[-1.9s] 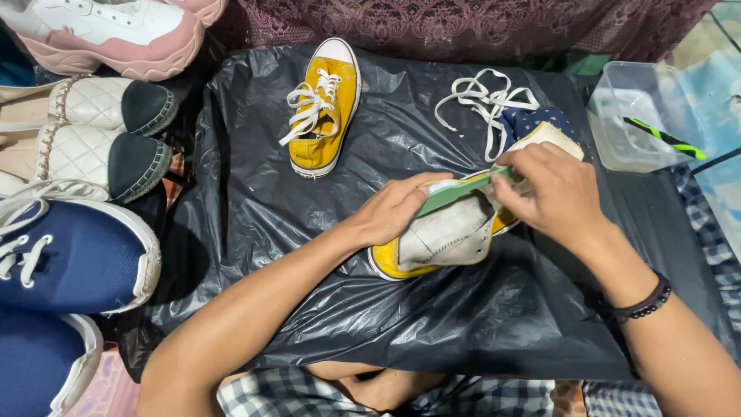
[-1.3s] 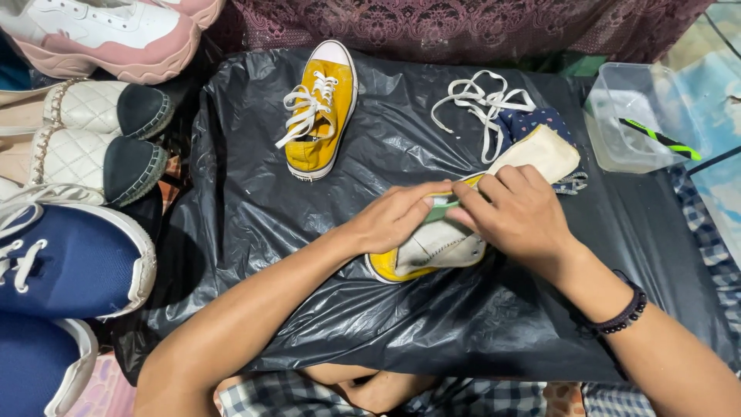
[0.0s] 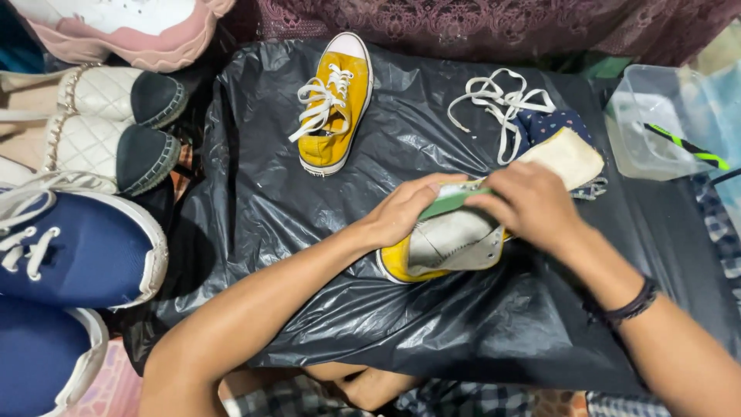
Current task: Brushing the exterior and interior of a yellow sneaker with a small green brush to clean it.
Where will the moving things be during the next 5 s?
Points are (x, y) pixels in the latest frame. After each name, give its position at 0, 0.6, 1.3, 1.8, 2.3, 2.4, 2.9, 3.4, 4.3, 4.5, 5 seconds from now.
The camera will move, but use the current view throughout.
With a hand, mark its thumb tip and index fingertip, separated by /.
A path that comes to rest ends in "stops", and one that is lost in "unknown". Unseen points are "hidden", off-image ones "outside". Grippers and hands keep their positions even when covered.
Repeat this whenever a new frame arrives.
unlaced yellow sneaker: (477, 227) (479, 220) (477, 217) (477, 220) (476, 223) (479, 220) (477, 223) (476, 220) (483, 209) stops
small green brush: (472, 197) (493, 179) (499, 175) (488, 176) (472, 197) (492, 179) (476, 193) (486, 186) (493, 174) stops
left hand: (432, 185)/(465, 177) (428, 176)/(458, 169) (424, 207)/(459, 173) (426, 219)/(465, 173) (419, 223)/(465, 174) (417, 219)/(460, 166) (420, 222)/(458, 172) (421, 208)/(434, 179) (426, 197)/(458, 171) (426, 200)/(458, 179) (433, 198)/(459, 187)
right hand: (471, 200)/(487, 192) (489, 179)/(508, 176) (500, 177)/(509, 174) (491, 178)/(507, 173) (473, 198)/(487, 191) (493, 180)/(511, 171) (478, 197)/(489, 189) (483, 193)/(492, 180) (487, 186)/(505, 175) (491, 183)/(511, 175) (486, 186)/(516, 181)

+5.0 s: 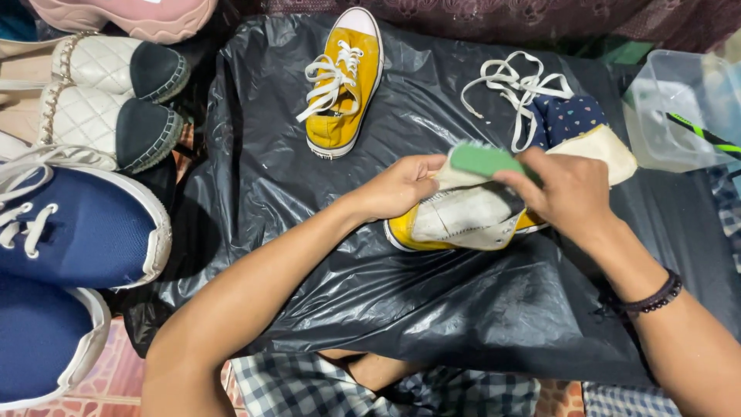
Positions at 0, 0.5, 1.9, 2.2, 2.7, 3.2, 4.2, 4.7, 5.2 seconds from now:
small green brush: (507, 164) (502, 175) (493, 185) (499, 175) (498, 177) (503, 167) (504, 170) (516, 170) (546, 176)
left hand: (443, 188)/(471, 177) (441, 186)/(477, 166) (437, 189)/(471, 154) (429, 193)/(473, 154) (430, 195)/(473, 156) (429, 195)/(472, 154) (438, 186)/(470, 155) stops
right hand: (498, 176)/(529, 171) (497, 187)/(516, 178) (484, 198)/(515, 193) (493, 187)/(514, 178) (492, 189)/(518, 183) (494, 182)/(516, 171) (495, 183)/(527, 175) (506, 188)/(540, 188) (536, 196)/(556, 185)

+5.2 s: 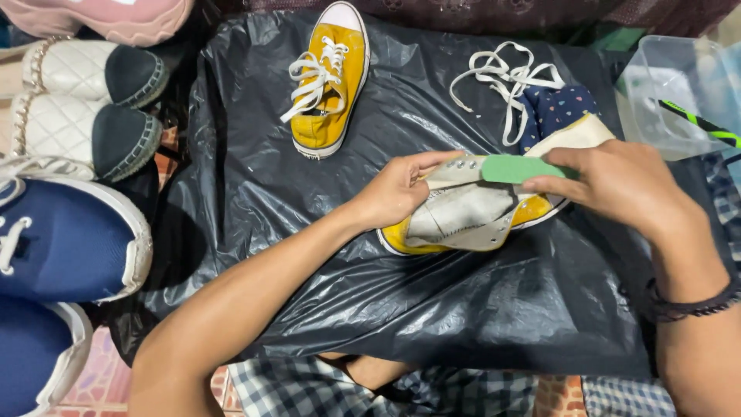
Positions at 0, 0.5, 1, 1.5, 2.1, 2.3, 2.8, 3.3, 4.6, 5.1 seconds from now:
small green brush: (538, 170) (504, 181) (480, 180) (504, 178) (498, 178) (478, 184) (483, 179) (475, 182) (493, 174) (494, 180)
left hand: (426, 185)/(464, 154) (424, 190)/(468, 155) (422, 190)/(472, 157) (424, 191)/(476, 161) (425, 187)/(470, 165) (434, 185)/(470, 163) (449, 178)/(473, 162) (452, 175)/(477, 167) (448, 171)/(470, 163) (449, 171)/(471, 165)
right hand: (529, 192)/(550, 179) (492, 199)/(509, 175) (471, 190)/(509, 181) (494, 185)/(528, 184) (525, 188)/(527, 186) (479, 187)/(506, 187) (481, 190)/(509, 186) (485, 187)/(490, 182) (494, 182)/(529, 190) (490, 187)/(519, 183)

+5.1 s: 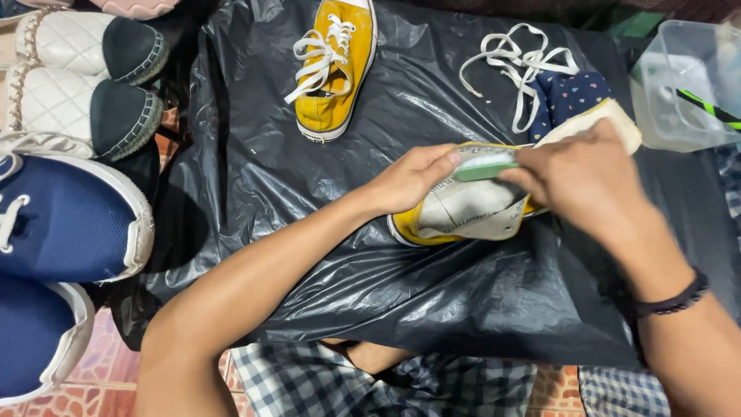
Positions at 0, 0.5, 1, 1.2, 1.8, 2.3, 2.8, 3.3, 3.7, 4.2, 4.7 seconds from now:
small green brush: (505, 167) (500, 168) (497, 165) (495, 159) (523, 135) (492, 162) (502, 145) (519, 129) (522, 160) (485, 167) (489, 174)
left hand: (460, 156)/(482, 151) (465, 163)/(489, 153) (465, 162)/(488, 147) (463, 159)/(484, 144) (436, 189)/(481, 139) (432, 190)/(483, 140) (432, 187)/(480, 135) (434, 190)/(479, 153) (431, 183)/(475, 141) (443, 167)/(475, 155) (457, 156)/(477, 149)
right hand: (500, 174)/(531, 171) (494, 181)/(536, 181) (480, 179)/(518, 172) (481, 166)/(524, 164) (507, 150)/(559, 134) (473, 178)/(527, 168) (482, 170)/(548, 157) (497, 155)/(550, 153) (506, 168)/(571, 168) (517, 157)/(522, 183) (476, 186)/(520, 169)

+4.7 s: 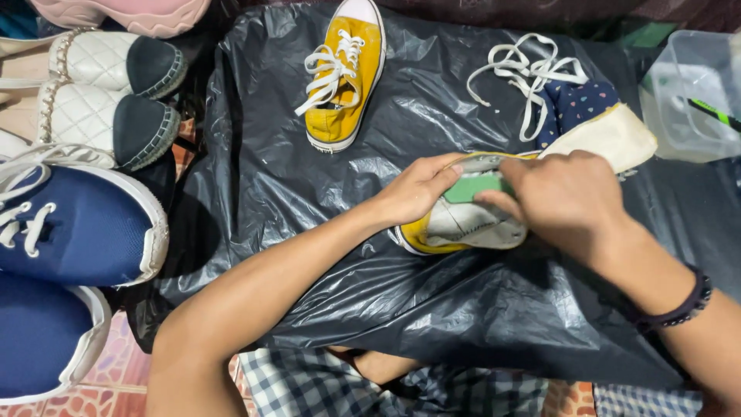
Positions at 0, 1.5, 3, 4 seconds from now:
unlaced yellow sneaker: (484, 211) (463, 168) (474, 171) (480, 164)
small green brush: (493, 184) (485, 161) (507, 152) (737, 112)
left hand: (461, 167)/(481, 160) (441, 141)/(458, 141) (434, 137)/(453, 136) (440, 142)/(459, 135)
right hand: (480, 197)/(524, 180) (466, 170)/(479, 169) (511, 144)/(508, 152) (703, 112)/(706, 108)

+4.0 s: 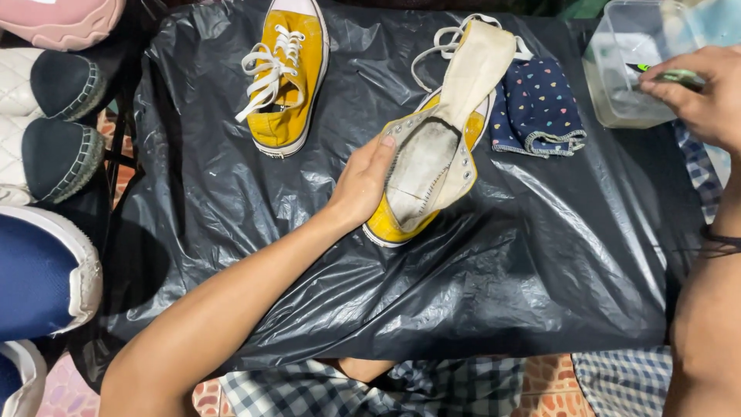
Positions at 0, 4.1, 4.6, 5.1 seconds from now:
small green brush: (674, 78) hidden hidden (659, 46)

